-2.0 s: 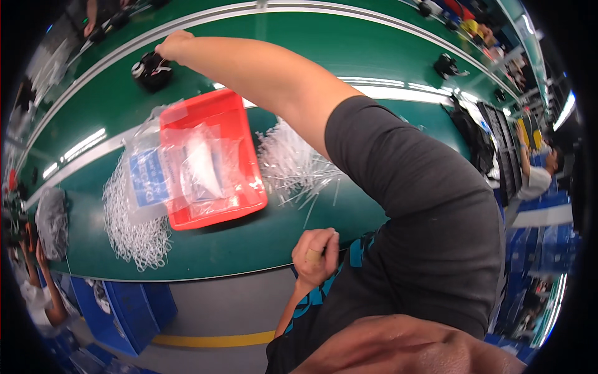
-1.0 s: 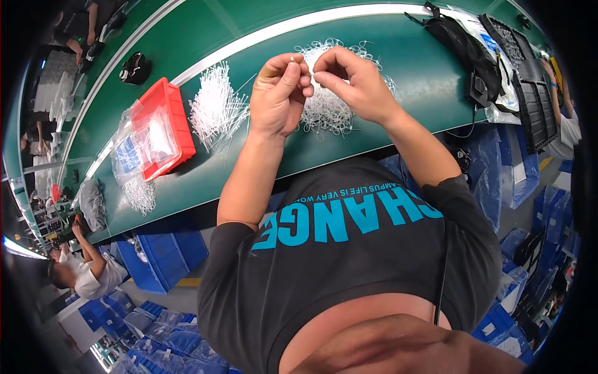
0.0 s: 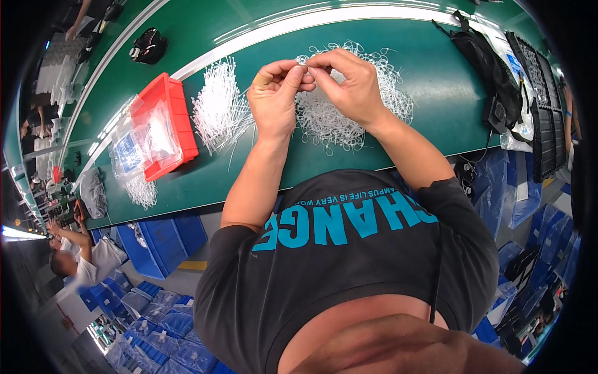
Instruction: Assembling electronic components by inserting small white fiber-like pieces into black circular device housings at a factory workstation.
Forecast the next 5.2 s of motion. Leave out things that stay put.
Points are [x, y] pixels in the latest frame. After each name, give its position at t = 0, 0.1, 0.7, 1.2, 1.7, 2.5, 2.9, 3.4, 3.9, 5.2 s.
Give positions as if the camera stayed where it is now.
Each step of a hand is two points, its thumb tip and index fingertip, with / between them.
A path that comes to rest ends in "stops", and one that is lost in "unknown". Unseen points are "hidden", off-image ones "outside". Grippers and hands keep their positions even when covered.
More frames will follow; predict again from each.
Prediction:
left hand: [297, 68]/[296, 63] [301, 70]/[299, 64] [297, 69]/[296, 63] [300, 69]/[299, 64] [304, 68]/[303, 64] [160, 224]/[148, 166] [107, 357]/[60, 344] unknown
right hand: [318, 67]/[313, 63] [318, 69]/[314, 63] [318, 69]/[313, 65] [318, 69]/[315, 64] [314, 70]/[319, 58] [511, 140]/[522, 112] unknown

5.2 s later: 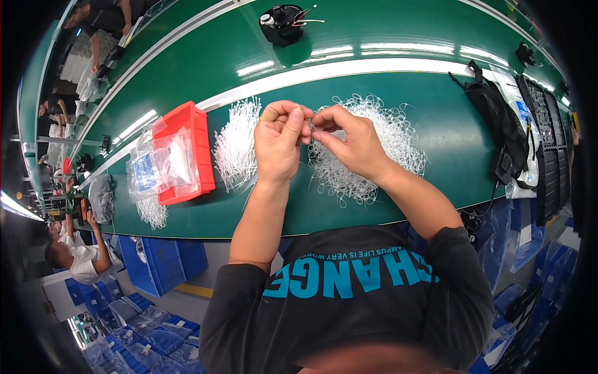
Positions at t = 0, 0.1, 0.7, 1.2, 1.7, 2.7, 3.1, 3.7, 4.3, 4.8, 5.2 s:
white cable tie: [309, 122] [312, 119] [330, 118] [330, 120] [331, 121] hidden hidden hidden hidden hidden hidden
white cable tie: hidden hidden hidden hidden hidden [279, 143] [301, 137] [310, 119] [312, 115] [310, 117] [315, 119]
left hand: [297, 109]/[296, 107] [306, 117]/[304, 112] [326, 120]/[323, 115] [328, 125]/[326, 119] [327, 124]/[327, 118] [263, 142]/[264, 141] [290, 137]/[289, 132] [313, 122]/[307, 116] [311, 121]/[308, 118] [308, 121]/[305, 116] [315, 127]/[314, 122]
right hand: [318, 133]/[320, 119] [324, 134]/[325, 125] [339, 123]/[340, 116] [337, 123]/[338, 116] [336, 122]/[342, 111] [318, 141]/[317, 128] [312, 148]/[313, 138] [321, 128]/[323, 126] [323, 122]/[324, 114] stops

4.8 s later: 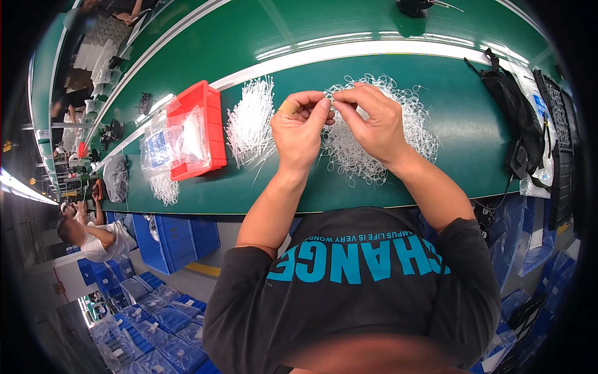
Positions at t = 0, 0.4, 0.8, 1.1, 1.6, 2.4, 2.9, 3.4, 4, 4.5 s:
white cable tie: hidden hidden hidden hidden hidden [297, 123] [311, 102] [330, 104] [325, 105] [324, 105]
left hand: [326, 100]/[324, 95] [334, 107]/[332, 102] [333, 107]/[332, 102] [293, 95]/[291, 93] [289, 104]/[284, 102] [293, 123]/[290, 121] [302, 99]/[302, 93] [324, 109]/[323, 102] stops
right hand: [342, 101]/[341, 98] [341, 103]/[342, 96] [341, 103]/[346, 90] [353, 93]/[355, 89] [349, 97]/[351, 93] [344, 99]/[345, 89] [327, 122]/[326, 112] [338, 99]/[341, 87] [337, 105]/[337, 101] [337, 106]/[337, 103]

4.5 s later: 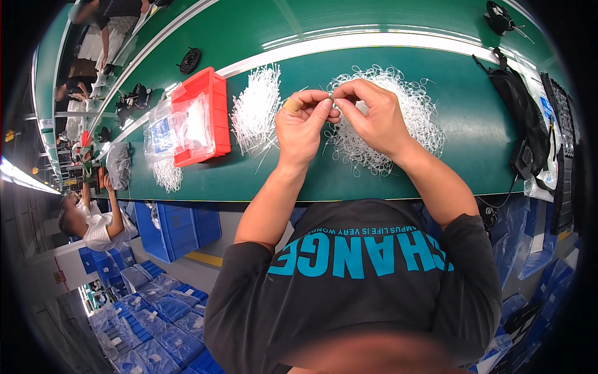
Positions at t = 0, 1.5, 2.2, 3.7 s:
left hand: [326, 101]/[327, 94] [332, 108]/[334, 102] [334, 107]/[335, 100] [270, 68]/[270, 69]
right hand: [344, 98]/[344, 95] [341, 105]/[350, 108] [345, 107]/[353, 109] [348, 93]/[359, 89]

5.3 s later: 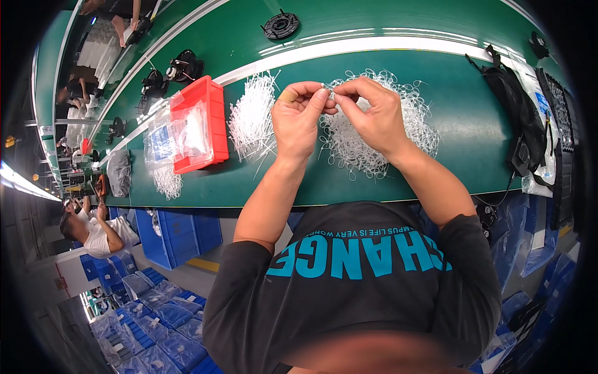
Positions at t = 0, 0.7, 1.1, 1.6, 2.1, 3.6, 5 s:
white cable tie: hidden hidden hidden hidden [317, 79] [335, 87] hidden
left hand: [325, 91]/[322, 86] [333, 100]/[333, 94] [278, 86]/[273, 85] [281, 72]/[277, 71] [290, 65]/[292, 62] [332, 90]/[332, 84] [355, 99]/[355, 95]
right hand: [343, 95]/[342, 93] [345, 94]/[346, 90] [358, 85]/[360, 81] [351, 91]/[353, 90] [334, 96]/[337, 75] [344, 90]/[346, 84] [363, 88]/[365, 75]

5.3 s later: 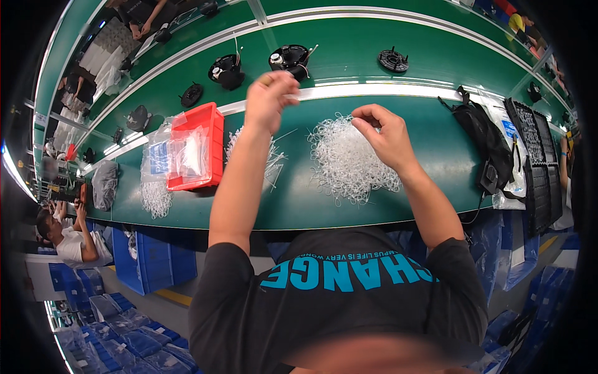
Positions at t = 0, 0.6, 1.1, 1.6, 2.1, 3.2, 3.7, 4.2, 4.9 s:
black round housing with wires: [290, 62] [296, 68] [356, 65] [433, 125] [431, 131] [430, 129] [421, 131] [424, 138] [404, 60]
black round housing with wires: [226, 72] [226, 72] [226, 72] [226, 72] [226, 72] [226, 72] [226, 72] [226, 72] [309, 62]
left hand: [288, 77]/[289, 74] [276, 63]/[277, 66] [324, 61]/[326, 64] [403, 105]/[398, 108] [416, 93]/[415, 86] [425, 102]/[423, 100] [410, 109]/[415, 108] [415, 108]/[416, 105] [295, 56]/[291, 61]
right hand: [356, 119]/[356, 114] [303, 78]/[308, 87] [364, 57]/[366, 56] [437, 102]/[432, 99] [425, 107]/[420, 107] [433, 106]/[427, 101] [442, 101]/[433, 103] [433, 122]/[435, 119] [419, 56]/[424, 56]

